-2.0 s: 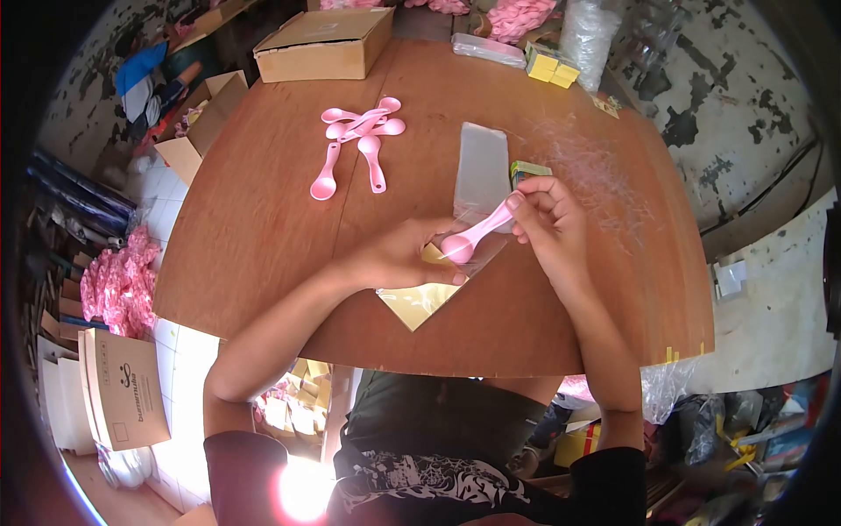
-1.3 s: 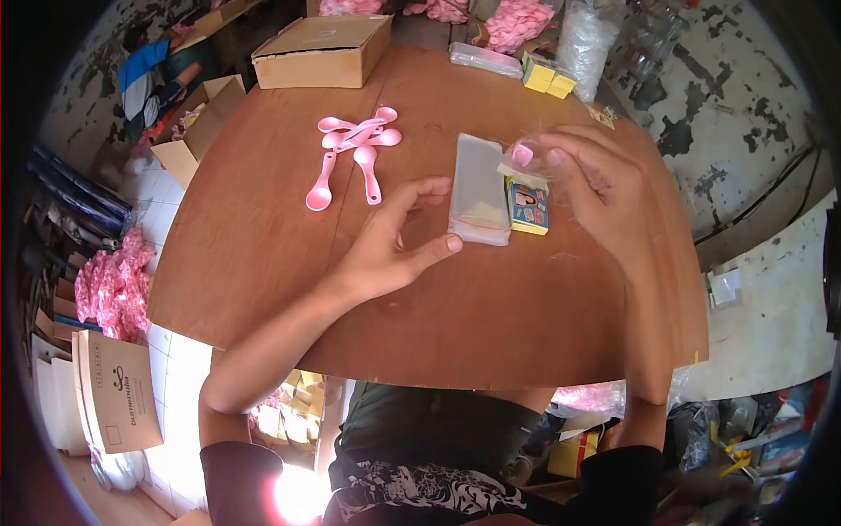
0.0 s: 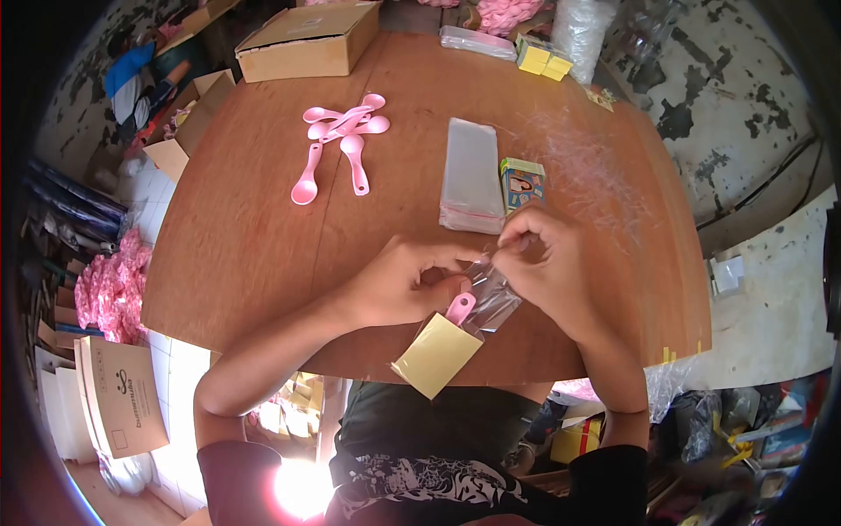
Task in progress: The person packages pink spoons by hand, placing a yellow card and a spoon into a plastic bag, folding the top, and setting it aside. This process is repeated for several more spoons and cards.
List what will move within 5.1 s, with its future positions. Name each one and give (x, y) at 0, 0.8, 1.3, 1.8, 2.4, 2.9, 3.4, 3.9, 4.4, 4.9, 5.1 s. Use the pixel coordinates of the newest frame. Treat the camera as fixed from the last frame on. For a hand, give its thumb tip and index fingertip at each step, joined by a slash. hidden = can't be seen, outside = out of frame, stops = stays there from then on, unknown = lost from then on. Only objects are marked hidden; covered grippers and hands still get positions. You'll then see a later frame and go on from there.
pink plastic spoon: (459, 310) (453, 259) (455, 249) (457, 244) (457, 246) (451, 349) hidden hidden hidden hidden hidden
yellow card: (438, 355) (451, 309) (455, 299) (455, 294) (450, 296) (443, 395) hidden hidden hidden hidden hidden
clear plastic bag: (460, 325) (459, 270) (461, 265) (458, 276) (454, 279) (451, 377) hidden hidden hidden hidden hidden
left hand: (458, 282)/(480, 254) (439, 225)/(449, 201) (445, 227)/(449, 218) (441, 227)/(450, 222) (443, 245)/(446, 229) (452, 389)/(452, 350) (372, 433)/(373, 403) outside/(586, 504) (515, 310)/(526, 313) (449, 256)/(474, 236) (462, 243)/(467, 232)
right hand: (501, 239)/(511, 242) (513, 221)/(506, 211) (489, 235)/(486, 229) (494, 236)/(486, 231) (496, 247)/(485, 236) (506, 250)/(504, 226) (475, 240)/(476, 213) (478, 241)/(482, 210) (481, 241)/(485, 210) (500, 261)/(491, 244) (539, 211)/(537, 190)

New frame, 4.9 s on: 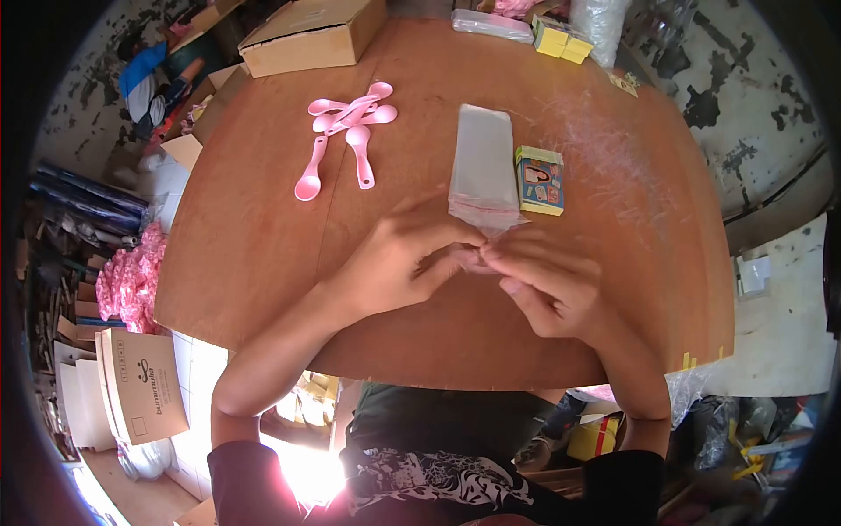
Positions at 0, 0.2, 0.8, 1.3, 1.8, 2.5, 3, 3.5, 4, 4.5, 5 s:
pink plastic spoon: (361, 156) (361, 156) (361, 156) (361, 156) (361, 156) (361, 156) (361, 156) (361, 156) (359, 158) (543, 158) (563, 205)
clear plastic bag: (481, 243) (482, 240) (427, 238) (435, 286) (446, 281) (467, 275) (477, 277) (460, 288) (446, 326) (453, 275) (475, 273)
yellow card: hidden (540, 182) (549, 171) (513, 207) (490, 241) (476, 262) (454, 288) (426, 303) (405, 338) (427, 293) (442, 295)
left hand: (451, 256)/(477, 236) (462, 245)/(468, 233) (439, 201)/(442, 183) (465, 252)/(471, 243) (469, 254)/(477, 221) (496, 250)/(502, 208) (533, 237)/(538, 199) (450, 307)/(468, 273) (421, 356)/(457, 328) (446, 295)/(467, 253) (456, 299)/(469, 260)
right hand: (505, 264)/(494, 246) (553, 206)/(549, 183) (569, 181)/(574, 171) (565, 200)/(560, 196) (534, 220)/(532, 218) (529, 243)/(517, 232) (519, 276)/(500, 260) (534, 194)/(523, 183) (375, 165)/(343, 167) (556, 149)/(558, 141) (604, 180)/(596, 177)

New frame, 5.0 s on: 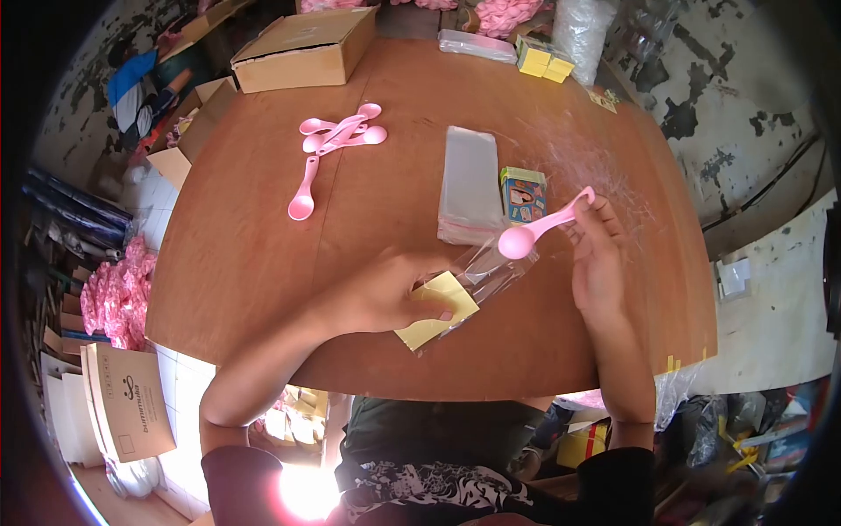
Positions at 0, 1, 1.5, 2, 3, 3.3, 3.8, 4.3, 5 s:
pink plastic spoon: (547, 224) (488, 248) (563, 130) (445, 290) (459, 330) (444, 287) (449, 274) (488, 223) (442, 260)
clear plastic bag: (467, 289) (459, 281) (566, 137) (449, 305) (454, 345) (461, 298) (462, 282) (501, 234) (461, 271)
yellow card: (436, 310) (437, 303) (437, 320) (436, 338) (424, 366) (446, 336) (448, 322) (494, 254) (453, 304)
left hand: (449, 315)/(460, 278) (449, 302)/(463, 235) (450, 281)/(442, 194) (445, 260)/(467, 237) (464, 314)/(490, 278) (443, 266)/(455, 226) (445, 257)/(452, 223) (433, 250)/(425, 193) (443, 244)/(456, 240)
right hand: (585, 199)/(578, 197) (516, 217)/(515, 210) (594, 118)/(591, 101) (493, 254)/(479, 243) (509, 274)/(513, 273) (688, 206)/(684, 200) (500, 246)/(491, 226) (536, 197)/(535, 187) (484, 252)/(479, 246)

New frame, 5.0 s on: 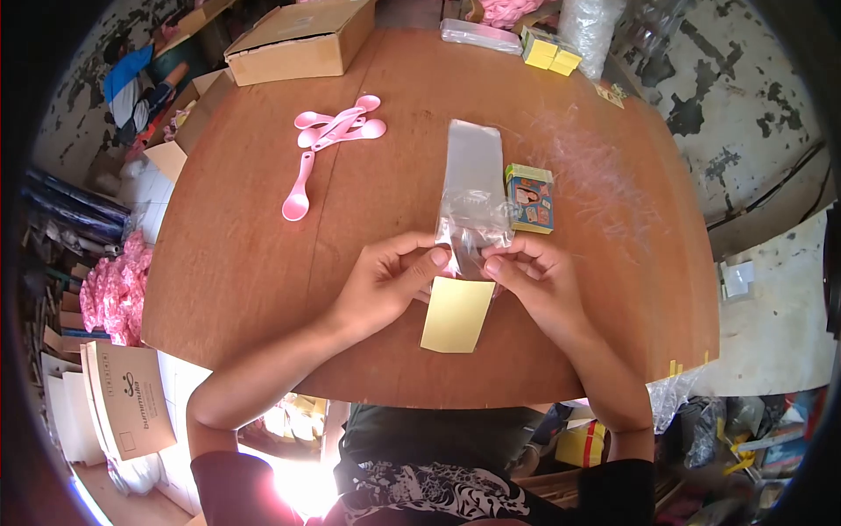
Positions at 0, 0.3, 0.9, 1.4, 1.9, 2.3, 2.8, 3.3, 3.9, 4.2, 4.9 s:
clear plastic bag: (465, 279) (461, 288) (459, 293) (456, 300) hidden hidden hidden hidden hidden hidden hidden
left hand: (445, 252)/(459, 245) (436, 246)/(452, 239) (423, 257)/(445, 255) (442, 295)/(445, 251) (334, 446)/(325, 404) (474, 331)/(504, 295) (439, 237)/(454, 222) (436, 229)/(450, 212) stops
right hand: (490, 259)/(484, 252) (489, 255)/(486, 242) (496, 264)/(480, 259) (487, 279)/(485, 253) (517, 249)/(516, 232) (518, 236)/(525, 202) (557, 169)/(556, 163) (639, 182)/(630, 167) (587, 248)/(588, 243) (654, 183)/(655, 178) (540, 164)/(533, 152)

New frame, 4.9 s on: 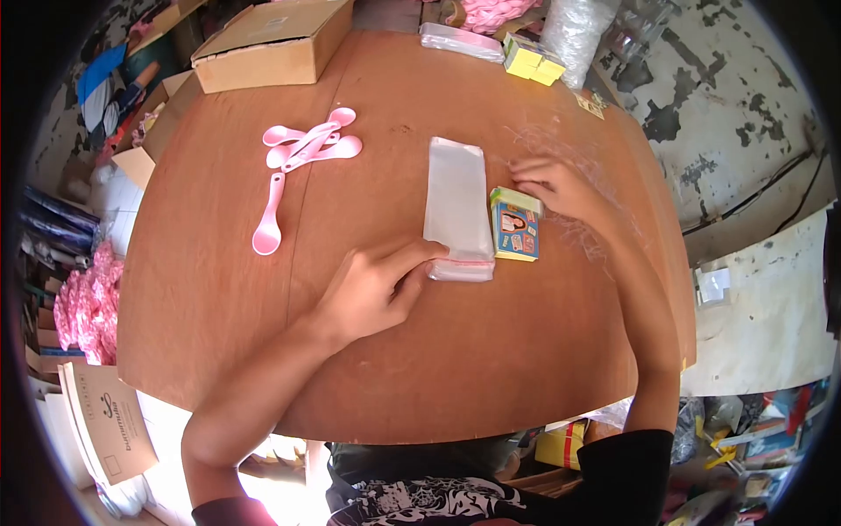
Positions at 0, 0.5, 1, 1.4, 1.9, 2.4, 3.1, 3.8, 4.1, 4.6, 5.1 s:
pile of thin clear plastic strips: (570, 184) (570, 184) (570, 184) (570, 184) (570, 184) (578, 197) (590, 188) (593, 187) (583, 195) (599, 212) (597, 207)
right hand: (524, 186)/(517, 173) (642, 176)/(633, 170) (654, 198)/(648, 187) (701, 189)/(680, 171) (649, 202)/(644, 193) (576, 191)/(571, 178) (533, 172)/(531, 152) (517, 143)/(517, 123) (574, 158)/(574, 146) (586, 206)/(591, 206) (610, 201)/(602, 187)

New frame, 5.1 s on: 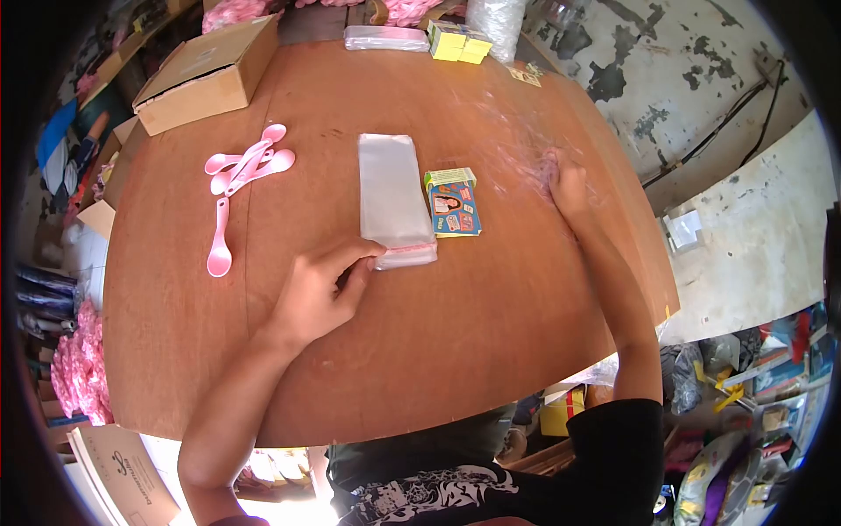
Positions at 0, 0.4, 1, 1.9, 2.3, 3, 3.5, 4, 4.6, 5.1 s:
right hand: (552, 162)/(541, 151) (538, 149)/(548, 157) (575, 142)/(567, 129) (600, 143)/(590, 133) (573, 149)/(566, 153) (582, 140)/(576, 138) (583, 156)/(575, 150) (628, 139)/(612, 128) (482, 160)/(473, 142) (498, 162)/(488, 156)

